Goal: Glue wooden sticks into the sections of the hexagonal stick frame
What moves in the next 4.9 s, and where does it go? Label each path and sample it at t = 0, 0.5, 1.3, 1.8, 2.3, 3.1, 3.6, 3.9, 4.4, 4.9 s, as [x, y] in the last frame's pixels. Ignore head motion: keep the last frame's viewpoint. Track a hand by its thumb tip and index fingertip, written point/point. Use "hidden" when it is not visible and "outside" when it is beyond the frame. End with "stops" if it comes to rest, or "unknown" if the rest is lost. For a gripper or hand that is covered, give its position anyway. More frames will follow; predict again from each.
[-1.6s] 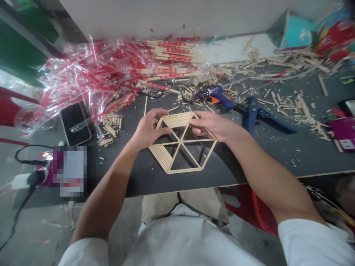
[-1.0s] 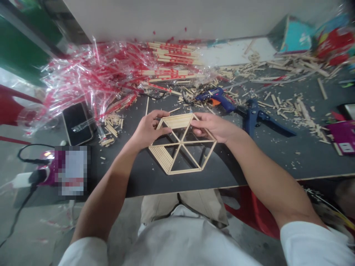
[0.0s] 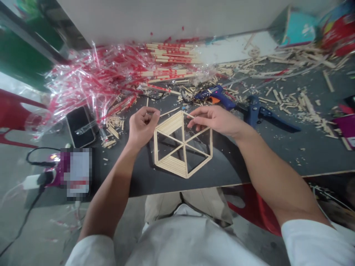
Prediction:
hexagonal wooden stick frame: [184, 144] [186, 153] [183, 151] stops
thin wooden stick: [171, 111] [171, 111] [165, 113] [177, 115] [174, 115] [177, 124] stops
left hand: [160, 114]/[158, 118] [168, 124]/[168, 124] [151, 117]/[154, 119] [163, 120]/[171, 118] [160, 118]/[162, 119] [158, 120]/[163, 120] [161, 123]/[165, 124] [165, 124]/[167, 125] stops
right hand: [189, 121]/[187, 121] [181, 127]/[179, 127] [190, 127]/[194, 125] [186, 119]/[186, 113] [189, 115]/[184, 115] [187, 122]/[186, 124] [185, 127]/[183, 128] [184, 127]/[183, 129] [184, 126]/[185, 128] [185, 121]/[187, 124]

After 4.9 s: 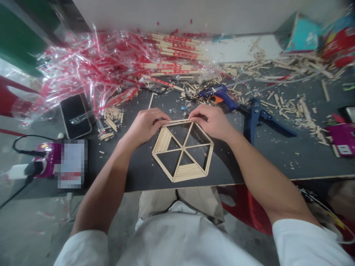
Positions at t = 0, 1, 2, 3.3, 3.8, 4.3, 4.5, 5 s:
thin wooden stick: [179, 121] [181, 123] [183, 129] [177, 124] stops
left hand: [167, 120]/[170, 123] [171, 127]/[172, 131] [175, 133]/[175, 136] [159, 114]/[156, 120] [164, 113]/[159, 121] [167, 121]/[166, 124] [163, 121]/[164, 123] [163, 125]/[163, 129]

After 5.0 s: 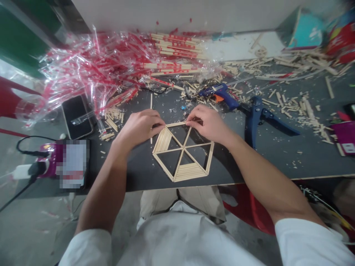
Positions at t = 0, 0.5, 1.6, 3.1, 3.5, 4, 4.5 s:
thin wooden stick: [177, 124] [177, 124] [179, 123] [184, 121] stops
left hand: [163, 125]/[163, 129] [161, 124]/[162, 127] [172, 122]/[171, 124] [176, 125]/[174, 126] [176, 125]/[173, 129] [176, 125]/[172, 128] [181, 124]/[179, 124]
right hand: [186, 122]/[188, 124] [186, 122]/[188, 124] [183, 122]/[187, 124] [195, 120]/[194, 121] [195, 123]/[195, 123] [194, 123]/[194, 122] [193, 122]/[191, 122]

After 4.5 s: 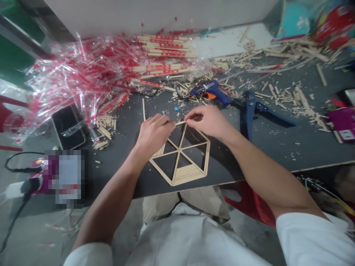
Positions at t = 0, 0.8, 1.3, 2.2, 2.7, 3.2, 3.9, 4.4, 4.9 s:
blue cutting pliers: [256, 109] [256, 109] [256, 109] [256, 109] [256, 109] [252, 110] [233, 134] [198, 136] [195, 136]
thin wooden stick: [180, 123] [179, 121] [178, 123] [178, 123] [178, 123] [183, 118] [184, 114] [190, 120] [190, 121]
left hand: [175, 126]/[173, 127] [175, 125]/[173, 125] [174, 125]/[172, 129] [172, 126]/[170, 131] [172, 127]/[171, 130] [170, 125]/[172, 128] [172, 125]/[175, 126] [177, 131]/[180, 131] [179, 132]/[182, 132]
right hand: [187, 123]/[185, 123] [184, 123]/[179, 122] [181, 124]/[176, 124] [180, 127]/[177, 126] [178, 128]/[177, 124] [236, 119]/[258, 102] [236, 142]/[235, 147] [205, 148]/[197, 145] [202, 147]/[194, 144]

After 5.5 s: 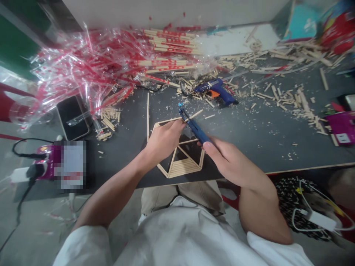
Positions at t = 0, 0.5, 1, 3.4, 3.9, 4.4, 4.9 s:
blue cutting pliers: [197, 131] [195, 129] [191, 126] [260, 124] stops
thin wooden stick: [192, 116] [192, 116] [186, 115] [174, 120] stops
left hand: [181, 126]/[183, 129] [181, 126]/[182, 130] [177, 124]/[176, 130] [171, 120]/[172, 121] stops
right hand: [203, 141]/[193, 144] [200, 138]/[205, 153] [195, 135]/[205, 150] [193, 109]/[186, 110] [183, 49]/[186, 53] unknown

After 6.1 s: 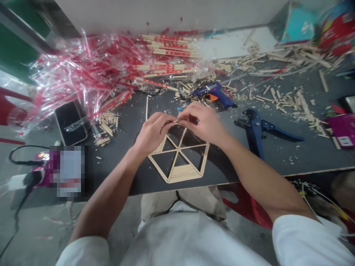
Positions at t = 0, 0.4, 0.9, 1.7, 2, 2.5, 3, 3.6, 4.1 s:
left hand: [173, 124]/[176, 122] [171, 126]/[170, 126] [170, 126]/[170, 128] [170, 126]/[170, 129] [170, 126]/[170, 129] [164, 119]/[166, 121] [160, 113]/[162, 116] [179, 125]/[176, 123] [179, 121]/[176, 124]
right hand: [175, 124]/[178, 122] [182, 122]/[183, 124] [183, 124]/[183, 126] [187, 120]/[185, 122] [187, 120]/[184, 122] [187, 121]/[184, 123] [187, 121]/[185, 123] [204, 104]/[199, 105] [251, 143]/[272, 126]

